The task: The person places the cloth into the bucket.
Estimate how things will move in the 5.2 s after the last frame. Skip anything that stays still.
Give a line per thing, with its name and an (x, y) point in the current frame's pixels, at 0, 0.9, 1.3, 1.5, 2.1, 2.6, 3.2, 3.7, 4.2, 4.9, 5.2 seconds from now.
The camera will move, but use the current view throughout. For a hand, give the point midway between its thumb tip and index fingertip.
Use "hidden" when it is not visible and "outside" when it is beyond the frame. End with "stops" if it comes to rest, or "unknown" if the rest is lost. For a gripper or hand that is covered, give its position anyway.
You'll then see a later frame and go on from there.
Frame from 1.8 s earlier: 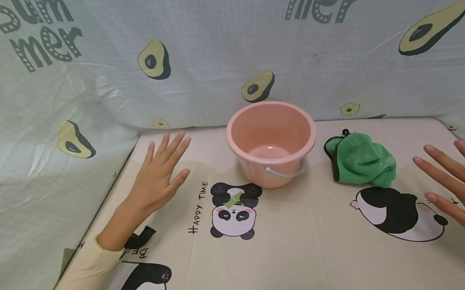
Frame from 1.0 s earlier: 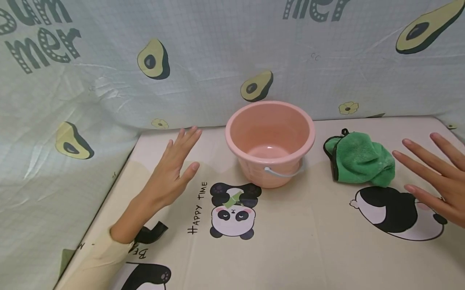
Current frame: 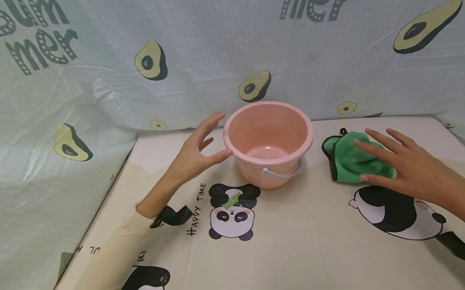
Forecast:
green cloth with black trim: (357, 159) (357, 159) (356, 159) (356, 159) (356, 160) (357, 159) (360, 157) (365, 154) (364, 155) (365, 134) (361, 129)
left hand: (225, 133) (236, 135) stops
right hand: (356, 161) (340, 157) (340, 156) (338, 157) (337, 157) (338, 156) (347, 149) (353, 146) (352, 136) (351, 125) (349, 113)

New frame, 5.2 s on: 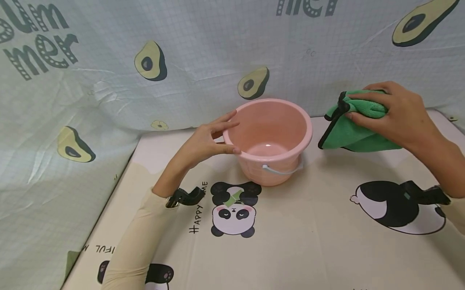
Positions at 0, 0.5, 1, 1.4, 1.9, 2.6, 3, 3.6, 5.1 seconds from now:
green cloth with black trim: (360, 123) (359, 121) (359, 107) (355, 93) (345, 86) (304, 61) (288, 60) (288, 91) (280, 116)
left hand: (237, 136) (237, 136) (237, 135) (237, 136) (233, 143) (240, 131) (240, 128) stops
right hand: (348, 108) (346, 105) (345, 91) (341, 79) (327, 69) (285, 44) (266, 44) (266, 75) (257, 115)

